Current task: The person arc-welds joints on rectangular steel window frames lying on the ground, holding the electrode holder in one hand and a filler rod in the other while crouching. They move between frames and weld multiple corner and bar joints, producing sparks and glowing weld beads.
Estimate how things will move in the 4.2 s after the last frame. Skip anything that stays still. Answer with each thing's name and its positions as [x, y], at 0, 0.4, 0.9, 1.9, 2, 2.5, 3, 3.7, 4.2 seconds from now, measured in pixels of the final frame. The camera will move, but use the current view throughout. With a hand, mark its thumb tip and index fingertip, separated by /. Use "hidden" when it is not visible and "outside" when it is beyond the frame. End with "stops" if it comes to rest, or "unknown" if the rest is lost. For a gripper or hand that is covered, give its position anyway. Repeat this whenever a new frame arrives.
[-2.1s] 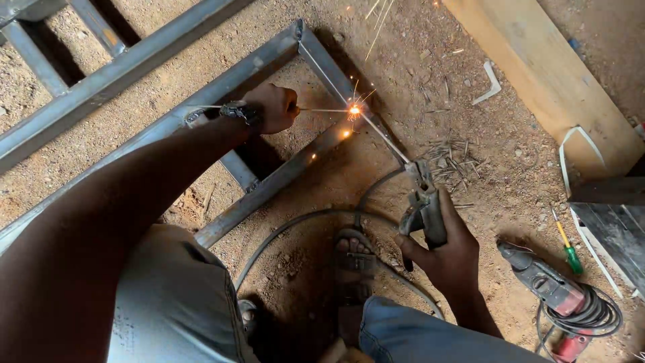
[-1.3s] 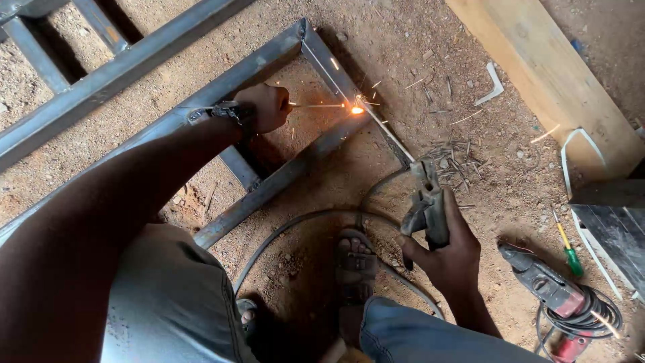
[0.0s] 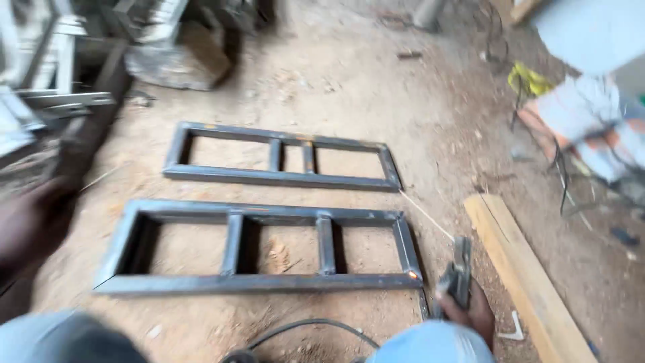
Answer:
welding electrode holder: [459, 274] [388, 173] [325, 102] [325, 133] [325, 138] [305, 131] [296, 113] [268, 119] [259, 119]
thin metal filler rod: [68, 197] [75, 330] outside [71, 287] [82, 241] [207, 147] [208, 147] [216, 148] [212, 142]
right hand: [440, 296]/[454, 273] [379, 204]/[396, 155] [335, 150]/[325, 78] [313, 169]/[337, 117] [311, 175]/[335, 127] [294, 181]/[325, 124] [290, 155]/[298, 105] [266, 163]/[275, 111] [257, 157]/[265, 108]

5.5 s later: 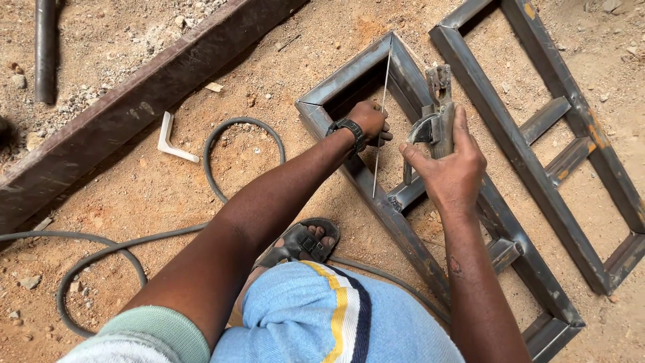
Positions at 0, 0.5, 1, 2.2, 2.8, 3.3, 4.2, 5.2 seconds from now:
welding electrode holder: [438, 119] [434, 120] [449, 124] [446, 130] stops
right hand: [402, 146]/[464, 109] [399, 148]/[458, 111] [420, 138]/[449, 115] [412, 151]/[463, 120] stops

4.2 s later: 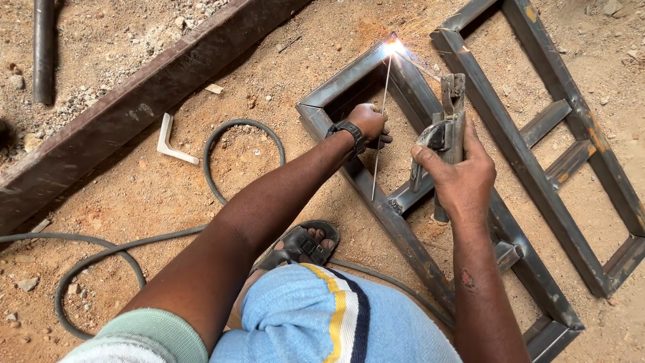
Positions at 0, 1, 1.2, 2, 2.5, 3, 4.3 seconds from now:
right hand: [414, 152]/[466, 119] [415, 151]/[465, 120] [415, 152]/[464, 117] [416, 150]/[465, 120] [416, 151]/[465, 117] [416, 151]/[469, 118] [426, 158]/[470, 107]

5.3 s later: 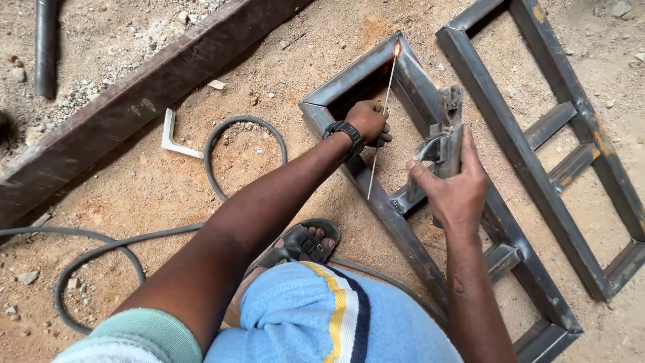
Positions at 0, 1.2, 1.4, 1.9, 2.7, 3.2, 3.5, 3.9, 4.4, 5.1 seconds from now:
right hand: [407, 164]/[470, 129] [406, 162]/[462, 130] [407, 162]/[465, 130] [432, 151]/[452, 131] [418, 156]/[469, 126] [416, 157]/[468, 125] [416, 155]/[473, 129] [414, 157]/[472, 130] [420, 157]/[479, 130] [410, 161]/[468, 132]

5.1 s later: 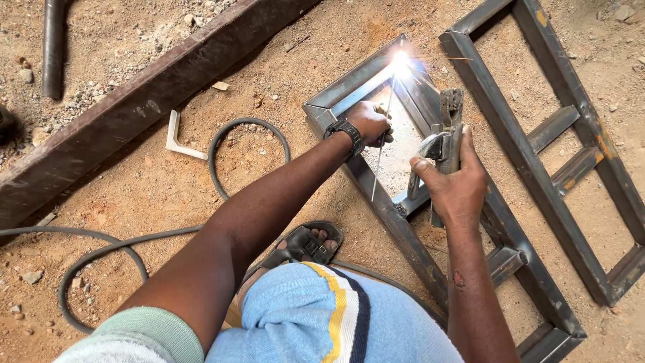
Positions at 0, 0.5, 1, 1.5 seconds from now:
thin metal filler rod: [384, 132] [384, 131] [384, 134] [383, 146]
left hand: [389, 121]/[391, 120] [388, 117]/[390, 123] [392, 124]/[389, 123] [389, 131]/[392, 137]

